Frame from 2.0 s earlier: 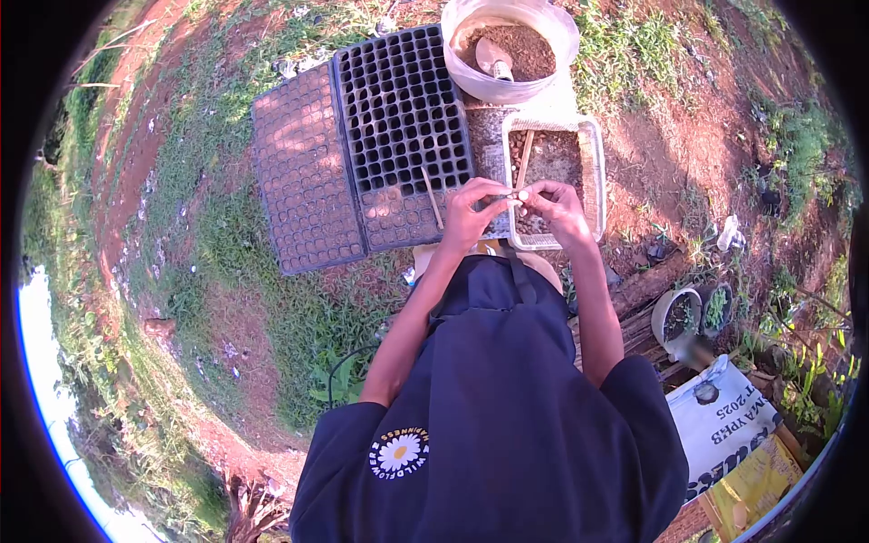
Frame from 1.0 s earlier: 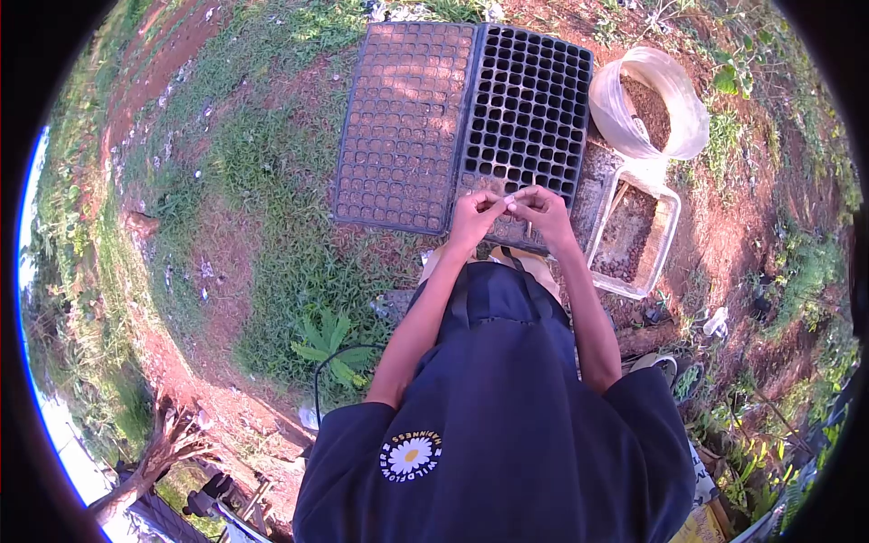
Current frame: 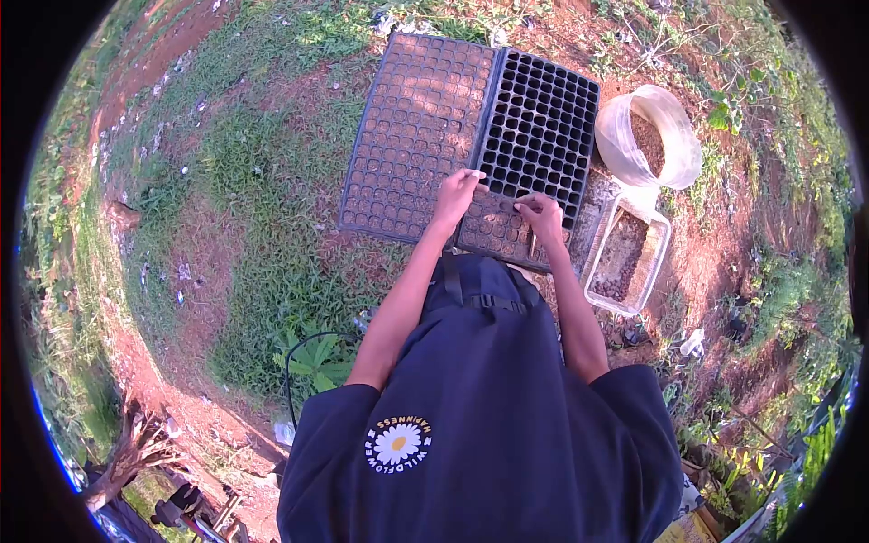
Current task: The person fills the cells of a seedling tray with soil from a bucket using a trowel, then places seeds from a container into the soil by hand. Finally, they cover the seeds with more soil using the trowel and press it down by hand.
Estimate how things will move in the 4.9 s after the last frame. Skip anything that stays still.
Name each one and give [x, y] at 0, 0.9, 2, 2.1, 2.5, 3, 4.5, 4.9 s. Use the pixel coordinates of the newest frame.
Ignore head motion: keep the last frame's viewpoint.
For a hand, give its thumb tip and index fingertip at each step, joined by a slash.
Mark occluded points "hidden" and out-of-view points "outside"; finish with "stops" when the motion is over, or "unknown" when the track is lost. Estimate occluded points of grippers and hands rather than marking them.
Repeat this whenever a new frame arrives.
left hand: [477, 174]/[484, 177] [477, 172]/[483, 173] [477, 180]/[480, 180] [480, 186]/[480, 185] [489, 232]/[498, 207] [492, 232]/[501, 208] [493, 229]/[500, 207] [494, 220]/[488, 213]
right hand: [518, 205]/[521, 202] [511, 205]/[515, 202] [510, 212]/[513, 208] [510, 212]/[512, 205] [512, 234]/[515, 213] [514, 214]/[518, 195] [507, 208]/[514, 198] [507, 209]/[512, 204]

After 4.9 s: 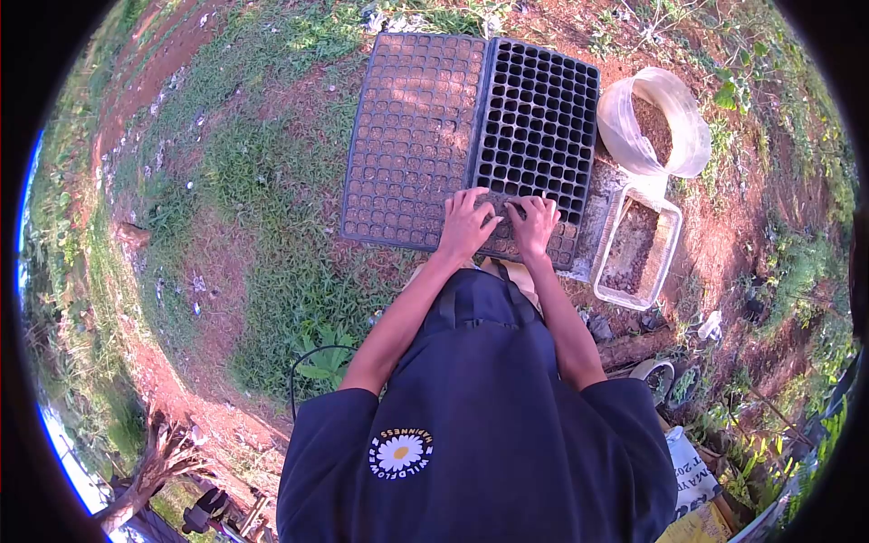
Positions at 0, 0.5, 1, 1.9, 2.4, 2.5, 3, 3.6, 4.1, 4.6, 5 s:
left hand: [496, 221]/[490, 215] [490, 215]/[486, 212] [493, 209]/[491, 206] [492, 208]/[488, 205] [490, 208]/[487, 207] [489, 209]/[487, 208] [490, 209]/[486, 209] [491, 211]/[490, 206] [499, 234]/[501, 198] [499, 225]/[500, 190] [492, 217]/[489, 183]
right hand: [510, 208]/[515, 202] [508, 205]/[514, 200] [523, 197]/[519, 195] [514, 204]/[518, 200] [511, 205]/[513, 202] [512, 204]/[513, 201] [513, 207]/[515, 201] [512, 207]/[513, 200] [512, 237]/[516, 211] [509, 228]/[513, 203] unknown

